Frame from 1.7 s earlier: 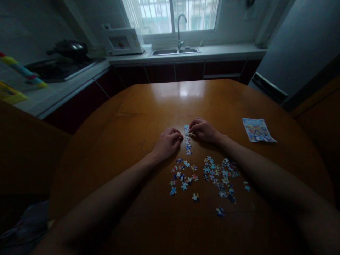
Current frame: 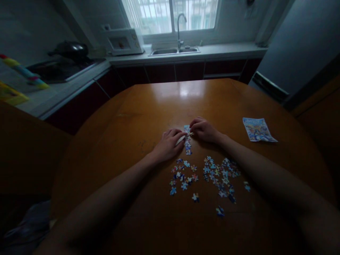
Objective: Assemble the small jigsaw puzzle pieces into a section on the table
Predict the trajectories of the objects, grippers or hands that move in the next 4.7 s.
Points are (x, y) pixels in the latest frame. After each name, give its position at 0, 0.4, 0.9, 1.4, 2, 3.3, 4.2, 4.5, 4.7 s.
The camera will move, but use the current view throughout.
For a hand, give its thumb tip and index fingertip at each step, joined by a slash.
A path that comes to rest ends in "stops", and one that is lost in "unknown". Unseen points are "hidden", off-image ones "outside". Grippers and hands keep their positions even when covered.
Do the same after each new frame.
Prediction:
left hand: (185, 141)/(189, 135) (185, 141)/(188, 133) (184, 141)/(188, 135) (184, 141)/(187, 133) (184, 142)/(187, 135) (183, 141)/(186, 134) (183, 141)/(186, 134) (183, 141)/(186, 134) (189, 146)/(195, 139)
right hand: (195, 130)/(190, 134) (194, 131)/(190, 135) (195, 130)/(191, 134) (201, 124)/(196, 126) (201, 123)/(196, 126) (202, 121)/(198, 121) stops

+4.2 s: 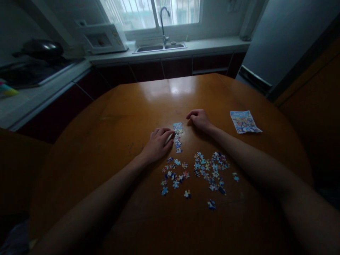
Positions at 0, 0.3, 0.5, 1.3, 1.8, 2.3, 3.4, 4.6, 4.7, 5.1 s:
bunch of loose jigsaw pieces: (201, 165) (201, 165) (201, 165) (203, 166) (201, 167) (197, 170) hidden (189, 170) stops
left hand: (173, 140)/(175, 133) (173, 140)/(175, 133) (178, 144)/(184, 137) (207, 185)/(212, 167) (207, 183)/(210, 171) (198, 172)/(206, 169) (200, 169)/(205, 166) (171, 131)/(168, 132) (171, 131)/(168, 132) (171, 131)/(170, 128)
right hand: (192, 118)/(186, 119) (192, 118)/(187, 118) (192, 118)/(187, 118) (191, 118)/(185, 119) (191, 118)/(186, 119) (192, 118)/(186, 119) (191, 119)/(186, 119) (174, 134)/(174, 133) stops

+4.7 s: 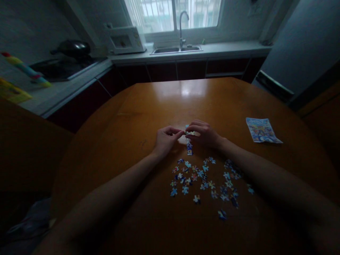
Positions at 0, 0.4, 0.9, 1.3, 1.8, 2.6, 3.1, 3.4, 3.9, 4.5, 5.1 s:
cream multicolored jigsaw piece: (186, 132) (186, 131) (187, 133) (187, 133) (192, 136) stops
left hand: (184, 132)/(181, 133) (184, 131)/(183, 129) (186, 136)/(184, 133) (185, 135)/(184, 131) (187, 141)/(192, 138) (186, 143)/(194, 138) (186, 143)/(194, 138) (185, 141)/(192, 134) (187, 155)/(191, 131) (189, 153)/(190, 134) (189, 153)/(190, 134)
right hand: (187, 136)/(187, 134) (188, 135)/(187, 134) (189, 137)/(187, 135) (190, 135)/(188, 136) (195, 137)/(194, 139) (195, 138)/(195, 141) (197, 133)/(196, 133) (198, 132)/(196, 132) (200, 128)/(197, 128) (196, 136)/(200, 135) (195, 136)/(200, 135)

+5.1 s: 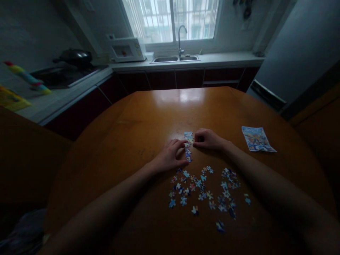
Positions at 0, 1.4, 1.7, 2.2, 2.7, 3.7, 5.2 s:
left hand: (188, 162)/(189, 143) (182, 149)/(184, 148) (183, 149)/(186, 149) (182, 153)/(191, 147) (181, 152)/(190, 144) (197, 195)/(207, 193) (174, 144)/(179, 145)
right hand: (194, 144)/(198, 143) (197, 133)/(204, 138) (197, 132)/(203, 138) (197, 132)/(203, 138) stops

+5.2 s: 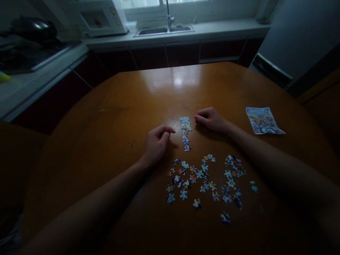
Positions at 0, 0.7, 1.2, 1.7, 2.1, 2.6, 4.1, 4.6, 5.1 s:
pinkish jigsaw piece: (193, 178) (193, 178) (193, 178) (193, 179) (191, 167) (188, 152) (179, 129) (182, 131) (193, 114)
left hand: (168, 133)/(174, 134) (168, 133)/(174, 134) (190, 168)/(198, 162) (193, 181)/(196, 180) (193, 181)/(196, 180) (190, 155)/(191, 154) (177, 130)/(177, 129) (180, 131)/(179, 129) (179, 138)/(186, 135)
right hand: (195, 118)/(198, 124) (195, 118)/(198, 124) (194, 118)/(199, 125) (195, 118)/(198, 124) (194, 118)/(198, 125) (194, 118)/(199, 125) (186, 134)/(186, 132) (185, 135)/(183, 137) (195, 117)/(194, 118)

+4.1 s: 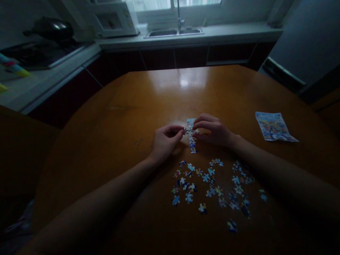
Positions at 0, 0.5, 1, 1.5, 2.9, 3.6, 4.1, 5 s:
pinkish jigsaw piece: (186, 130) (189, 133) (202, 116) (195, 135) stops
left hand: (185, 131)/(184, 130) (188, 132)/(186, 130) (186, 140)/(193, 137) (187, 144)/(196, 138) (187, 142)/(196, 138) (188, 142)/(198, 137) (188, 142)/(197, 136) (186, 140)/(193, 137)
right hand: (194, 135)/(194, 133) (192, 137)/(191, 138) (204, 119)/(203, 120) (199, 136)/(198, 139) (204, 135)/(196, 138) stops

